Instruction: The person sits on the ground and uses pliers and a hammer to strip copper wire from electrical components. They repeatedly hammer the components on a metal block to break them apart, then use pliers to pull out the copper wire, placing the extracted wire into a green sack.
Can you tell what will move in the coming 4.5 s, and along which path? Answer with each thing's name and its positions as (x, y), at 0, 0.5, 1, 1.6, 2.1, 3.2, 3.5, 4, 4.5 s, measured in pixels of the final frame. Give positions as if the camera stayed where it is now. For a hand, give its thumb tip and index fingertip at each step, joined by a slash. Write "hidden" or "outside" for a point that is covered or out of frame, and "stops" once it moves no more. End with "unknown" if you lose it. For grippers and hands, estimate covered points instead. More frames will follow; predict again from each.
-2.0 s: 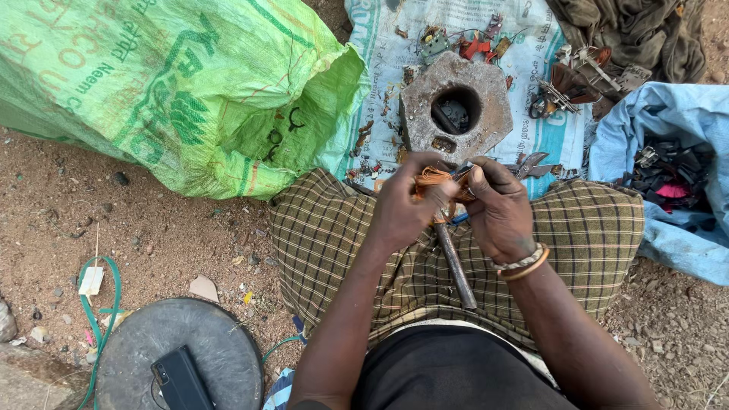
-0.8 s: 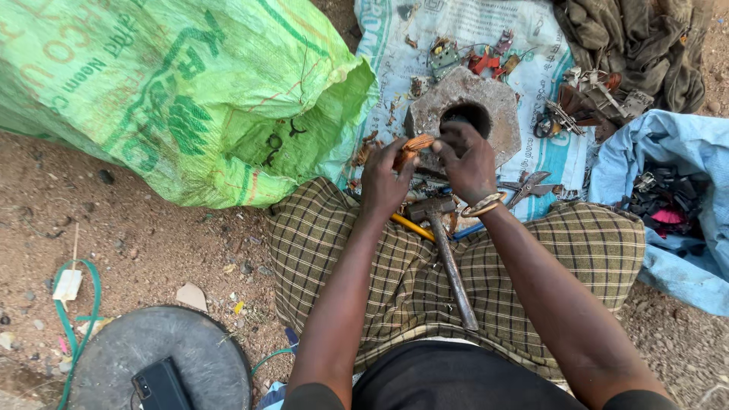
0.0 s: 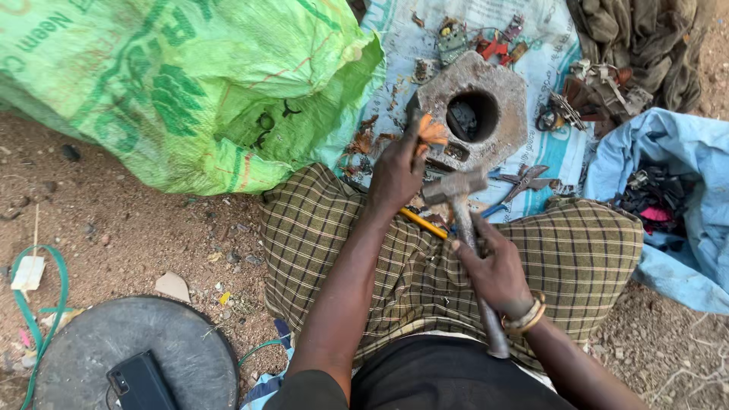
copper wire coil: (429, 132) (426, 136) (424, 134) (454, 181) (470, 180) (474, 190) (478, 190) (476, 190) (457, 194)
metal hammer: (468, 233) (472, 181) (489, 214) (513, 300) stops
left hand: (423, 157)/(412, 114) (421, 162)/(412, 118) (416, 159)/(407, 125) (450, 191)/(438, 166) (466, 195)/(458, 172) (473, 201)/(469, 181) (474, 198)/(461, 179) (470, 199)/(467, 180) (450, 191)/(448, 176)
right hand: (459, 247)/(470, 215) (459, 190)/(483, 156) (477, 222)/(494, 195) (477, 197)/(460, 198) (481, 202)/(477, 222) (492, 217)/(479, 240) (478, 230)/(500, 210) (492, 207)/(492, 208) (508, 205)/(511, 205)

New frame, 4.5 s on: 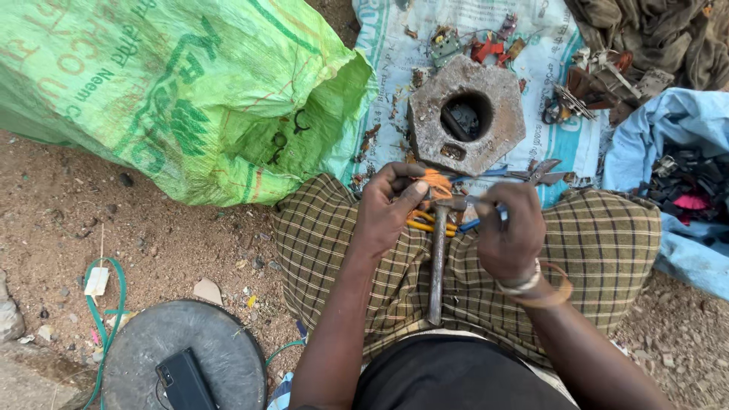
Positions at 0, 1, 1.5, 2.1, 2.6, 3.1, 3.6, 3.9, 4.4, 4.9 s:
copper wire coil: (435, 183) (457, 194) (464, 215) (466, 213) (461, 217) (432, 232) (429, 208) (430, 198) (437, 200) (439, 208)
left hand: (427, 181)/(426, 168) (447, 202)/(443, 181) (466, 218)/(461, 199) (466, 213)/(474, 202) (459, 210)/(451, 203) (419, 205)/(423, 205) (427, 197)/(414, 168) (427, 186)/(410, 161) (421, 177)/(420, 166) (411, 170)/(407, 156)

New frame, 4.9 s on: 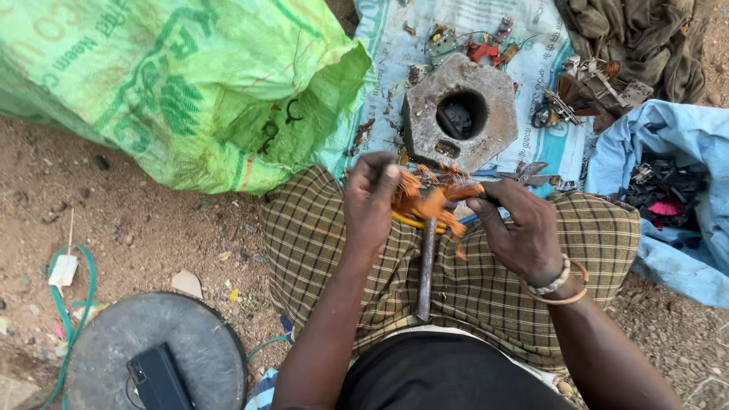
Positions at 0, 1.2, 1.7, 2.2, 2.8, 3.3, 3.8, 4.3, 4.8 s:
copper wire coil: (428, 203) (409, 180) (437, 183) (399, 171) (417, 188) (412, 183) (385, 163) (422, 201) (417, 185)
black plastic coil core: hidden (456, 193) (458, 186) (455, 200) (436, 204) (444, 186) (440, 187) (450, 188) (461, 185)
left hand: (402, 164)/(398, 149) (429, 176)/(414, 153) (434, 181)/(426, 182) (386, 151)/(373, 143) (405, 161)/(401, 160) (421, 187)/(421, 168) (365, 152)/(358, 139) (422, 169)/(419, 167) (448, 190)/(441, 178)
right hand: (471, 199)/(475, 192) (458, 188)/(456, 179) (449, 191)/(450, 185) (454, 192)/(453, 187) (437, 203)/(439, 197) (444, 192)/(445, 186) (446, 197)/(448, 194) (460, 192)/(460, 191) (457, 201)/(458, 194)

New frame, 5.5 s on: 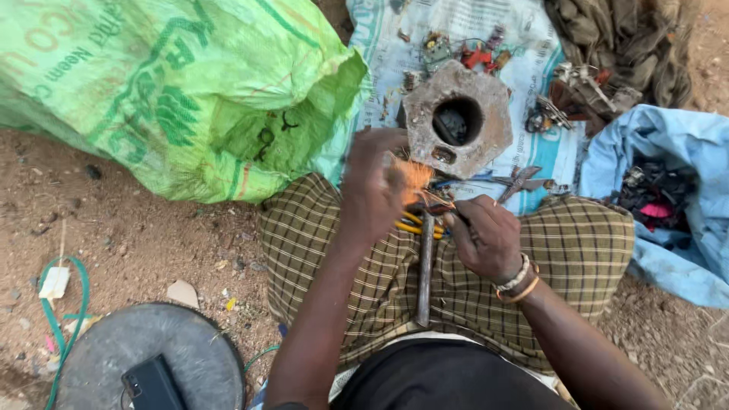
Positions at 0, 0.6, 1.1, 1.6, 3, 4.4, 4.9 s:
copper wire coil: (413, 180) (432, 207) (418, 185) (438, 201) (342, 132) (342, 132) (292, 122)
black plastic coil core: (447, 208) (471, 205) (468, 207) (471, 200) (493, 209) hidden hidden
left hand: (409, 175)/(410, 156) (450, 217)/(442, 193) (375, 165)/(381, 150) (440, 200)/(443, 171) (476, 205)/(469, 187) (417, 188)/(411, 188) (295, 130)/(290, 113)
right hand: (457, 216)/(461, 208) (470, 201)/(476, 190) (475, 200)/(476, 198) (476, 203)/(478, 198) (497, 213)/(501, 205) (638, 227)/(642, 225) (518, 231)/(519, 230)

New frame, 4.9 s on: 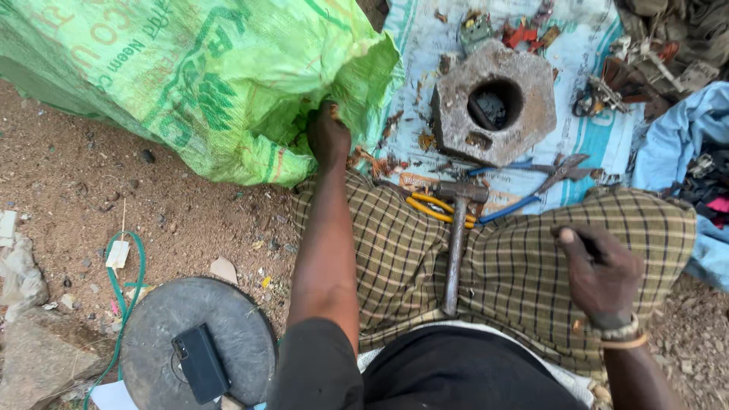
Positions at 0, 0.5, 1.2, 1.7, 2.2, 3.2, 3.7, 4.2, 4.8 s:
copper wire coil: (333, 112) (397, 147) (480, 248) (538, 270) (556, 308) (526, 252) (533, 236) hidden hidden
left hand: (336, 119)/(332, 102) (388, 136)/(381, 118) (462, 213)/(459, 192) (497, 229)/(501, 226) (451, 192)/(458, 189) (511, 235)/(506, 214) (522, 247)/(514, 196) (416, 231)/(405, 210) (325, 107)/(299, 87)
right hand: (567, 231)/(570, 229) (507, 174)/(469, 164) (481, 184)/(471, 199) (539, 216)/(545, 207) (541, 253)/(527, 261) (584, 224)/(535, 197) (528, 214)/(496, 206) (589, 71)/(590, 47) (469, 276)/(460, 264)

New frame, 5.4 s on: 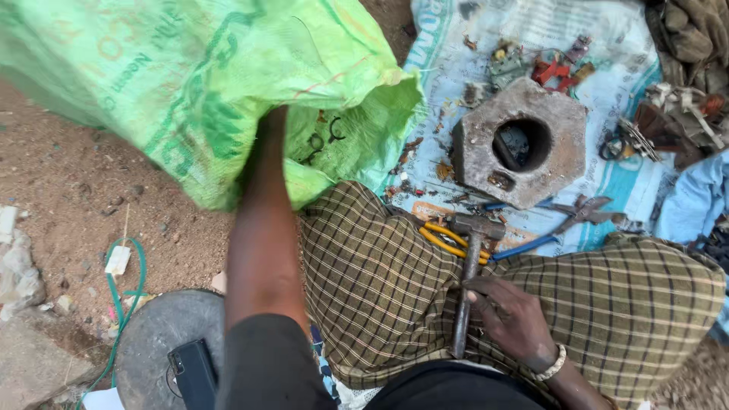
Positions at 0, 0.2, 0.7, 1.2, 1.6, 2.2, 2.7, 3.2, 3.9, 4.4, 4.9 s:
metal hammer: (470, 271) (470, 271) (470, 271) (470, 271) (470, 271) (470, 271) (470, 271) (470, 271) (492, 270) outside (669, 193)
deflection yoke with copper windings: (666, 120) (666, 120) (679, 135) (592, 184) (488, 212) (462, 196) (495, 173) (516, 169) (463, 144) (468, 147) (467, 148)
left hand: (276, 91)/(264, 82) (270, 84)/(256, 71) (458, 217)/(455, 196) (512, 211)/(499, 174) (432, 196)/(451, 189) (409, 184)/(427, 179) (436, 183)/(449, 155) (506, 198)/(528, 126) (466, 186)/(422, 153) (466, 193)/(427, 151) (466, 190)/(426, 147)
right hand: (472, 295)/(469, 284) (495, 290)/(495, 279) (677, 143)/(711, 124) (634, 215)/(657, 195) (525, 234)/(519, 211) (472, 232)/(504, 190) (516, 210)/(542, 174) (544, 179)/(561, 144) (481, 269)/(484, 253) (601, 298)/(646, 255) (596, 239)/(675, 194)

